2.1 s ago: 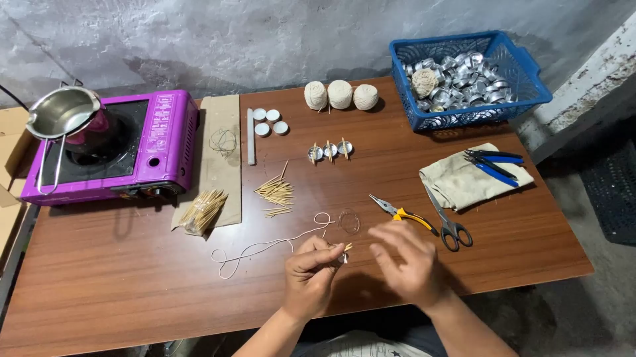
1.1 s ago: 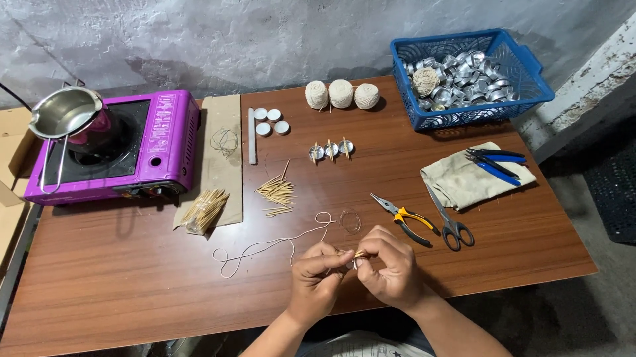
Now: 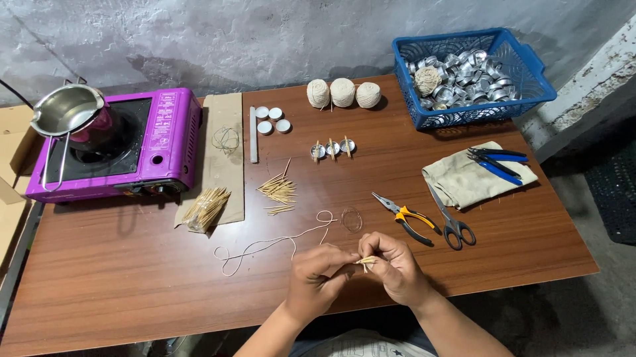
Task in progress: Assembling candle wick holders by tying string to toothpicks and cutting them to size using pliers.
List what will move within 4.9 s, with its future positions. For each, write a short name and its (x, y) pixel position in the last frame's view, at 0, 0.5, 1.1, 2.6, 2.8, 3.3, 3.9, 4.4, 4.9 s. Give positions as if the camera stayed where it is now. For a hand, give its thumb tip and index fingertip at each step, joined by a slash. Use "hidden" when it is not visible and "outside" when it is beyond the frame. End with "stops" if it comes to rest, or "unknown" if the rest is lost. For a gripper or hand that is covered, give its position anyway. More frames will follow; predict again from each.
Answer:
toothpick wick holder with string: (366, 261) (363, 262) (364, 274) (359, 253) (360, 251) (361, 255) (360, 275) (359, 262) (352, 265)
left hand: (353, 265)/(357, 259) (365, 284)/(357, 264) (358, 275)/(356, 269) (366, 278)/(364, 261) (361, 273)/(360, 264) (348, 263)/(341, 255) (333, 279)/(329, 281) (348, 265)/(356, 262) (358, 252)/(358, 233)
right hand: (368, 258)/(370, 264) (366, 261)/(366, 265) (363, 271)/(366, 275) (363, 254)/(366, 255) (365, 252)/(367, 257) (366, 256)/(368, 263) (360, 278)/(361, 276) (362, 264)/(363, 270) (362, 266)/(363, 273)

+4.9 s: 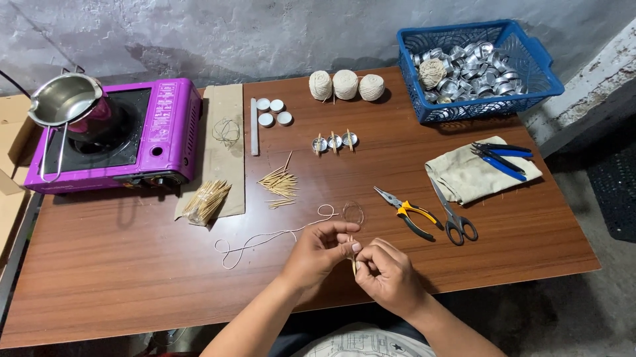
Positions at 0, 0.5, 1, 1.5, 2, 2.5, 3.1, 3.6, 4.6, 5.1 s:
toothpick wick holder with string: (353, 260) (363, 248) (364, 251) (360, 250) (360, 245) (363, 253) (355, 242) (357, 240) (331, 222) (336, 228)
yellow-handled needle-nose pliers: (404, 207) (404, 207) (404, 207) (404, 207) (404, 207) (404, 207) (404, 207) (404, 207) (407, 211) (386, 244)
left hand: (359, 247)/(359, 228) (357, 266)/(369, 263) (366, 267)/(365, 258) (355, 255)/(356, 250) (357, 254)/(357, 252) (356, 262)/(361, 264) (349, 255)/(346, 255) (349, 251)/(350, 245) (331, 233)/(327, 229) (336, 237)/(331, 232)
right hand: (362, 261)/(364, 268) (368, 248)/(370, 255) (369, 251)/(373, 257) (364, 252)/(365, 254) (365, 242)/(361, 242) (368, 247)/(366, 251) (353, 250)/(356, 249) (356, 247)/(359, 255) (406, 231)/(416, 196) (386, 250)/(382, 247)

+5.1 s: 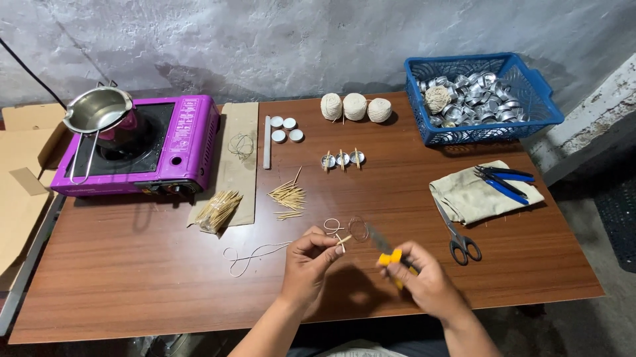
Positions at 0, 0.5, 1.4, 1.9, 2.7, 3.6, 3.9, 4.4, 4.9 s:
toothpick wick holder with string: (343, 241) (343, 255) (345, 257) (347, 259) (350, 260) (353, 277) (352, 281) (356, 291) (351, 298)
yellow-handled needle-nose pliers: (391, 259) (378, 281) (375, 281) (376, 284) (376, 286) (377, 296) (375, 303) (375, 310) (374, 313)
left hand: (343, 250)/(338, 244) (344, 264)/(338, 255) (344, 271)/(338, 261) (343, 273)/(340, 264) (351, 273)/(347, 265) (352, 288)/(354, 278) (352, 293)/(354, 282) (358, 295)/(363, 288) (360, 288)/(358, 290)
right hand: (390, 265)/(387, 262) (380, 291)/(381, 286) (378, 290)/(375, 286) (379, 293)/(378, 290) (370, 292)/(365, 298) (371, 304)/(367, 312) (372, 311)/(364, 320) (375, 318)/(365, 328) (375, 320)/(365, 329)

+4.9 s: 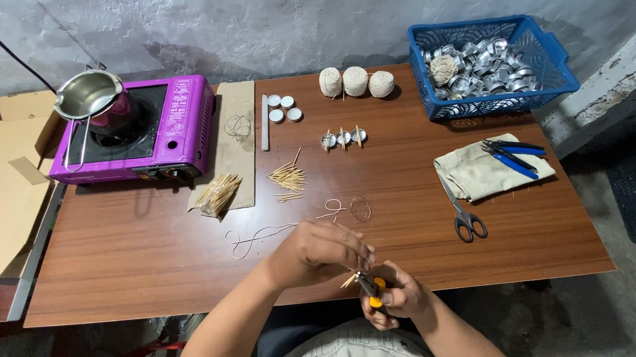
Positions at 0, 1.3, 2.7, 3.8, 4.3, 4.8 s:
toothpick wick holder with string: (353, 278) (354, 258) (358, 254) (361, 245) (356, 240) (358, 240)
yellow-handled needle-nose pliers: (377, 292) (373, 285) (378, 279) (372, 278) (379, 264) (378, 262)
left hand: (361, 269)/(360, 271) (349, 244)/(358, 220) (361, 265)/(359, 245) (357, 248)/(365, 225) (346, 246)/(345, 243) (359, 257)/(360, 249)
right hand: (378, 299)/(369, 308) (378, 289)/(368, 300) (380, 284)/(369, 294) (374, 286)/(357, 271) (379, 270)/(373, 281) (378, 268)/(367, 272)

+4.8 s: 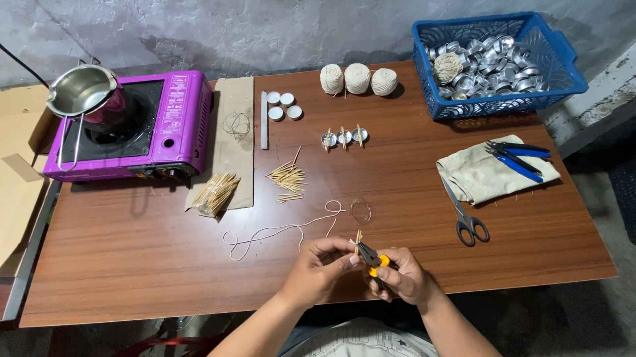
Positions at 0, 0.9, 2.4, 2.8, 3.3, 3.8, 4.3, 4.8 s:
toothpick wick holder with string: (358, 242) (350, 233) (363, 251) (366, 253) (367, 262) (368, 258) (368, 249) (359, 237)
yellow-handled needle-nose pliers: (378, 265) (416, 211) stops
left hand: (358, 260)/(360, 252) (348, 242)/(348, 233) (357, 261)/(355, 256) (359, 265)/(358, 259) (361, 275)/(360, 271) (360, 274)/(364, 269) (360, 263)/(360, 261) (356, 247)/(359, 248)
right hand: (378, 271)/(366, 274) (412, 222)/(415, 198) (364, 254)/(359, 247) (367, 256)/(362, 253) (369, 260)/(366, 263) (373, 255)/(364, 257) (369, 249)/(367, 252) (465, 114)/(464, 110)

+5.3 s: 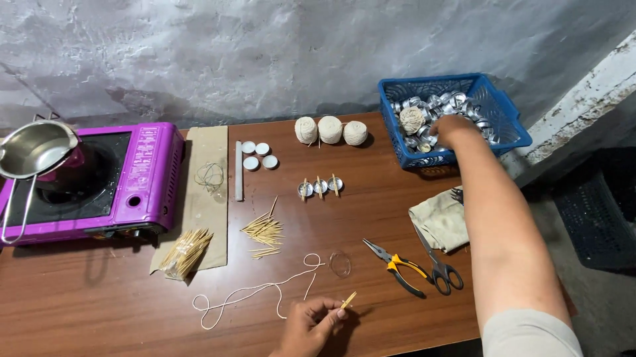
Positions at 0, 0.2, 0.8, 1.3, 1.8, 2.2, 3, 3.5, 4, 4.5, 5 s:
toothpick wick holder with string: (347, 301) (348, 303) (347, 303) (348, 303) (346, 303) (348, 305) (344, 306) (320, 279) (327, 274) (350, 185) (349, 184)
aluminum tealight cup: hidden hidden hidden (455, 103) (448, 106) (360, 181) (349, 183) stops
left hand: (345, 312)/(348, 314) (346, 312)/(347, 313) (344, 313)/(346, 314) (346, 314)/(346, 314) (344, 313)/(345, 314) (345, 316)/(345, 317) (343, 317)/(343, 317) (324, 291)/(320, 288) (332, 286)/(330, 285) (340, 302)/(338, 301) (347, 312)/(344, 310)
right hand: (446, 141)/(427, 136) (440, 138)/(435, 144) (444, 122)/(438, 128) (461, 111)/(452, 107) (457, 109)/(451, 104) (358, 188)/(358, 175) (347, 192)/(348, 174) (343, 263)/(339, 252) (333, 294)/(333, 304) (353, 193)/(348, 199) (352, 188)/(352, 202)

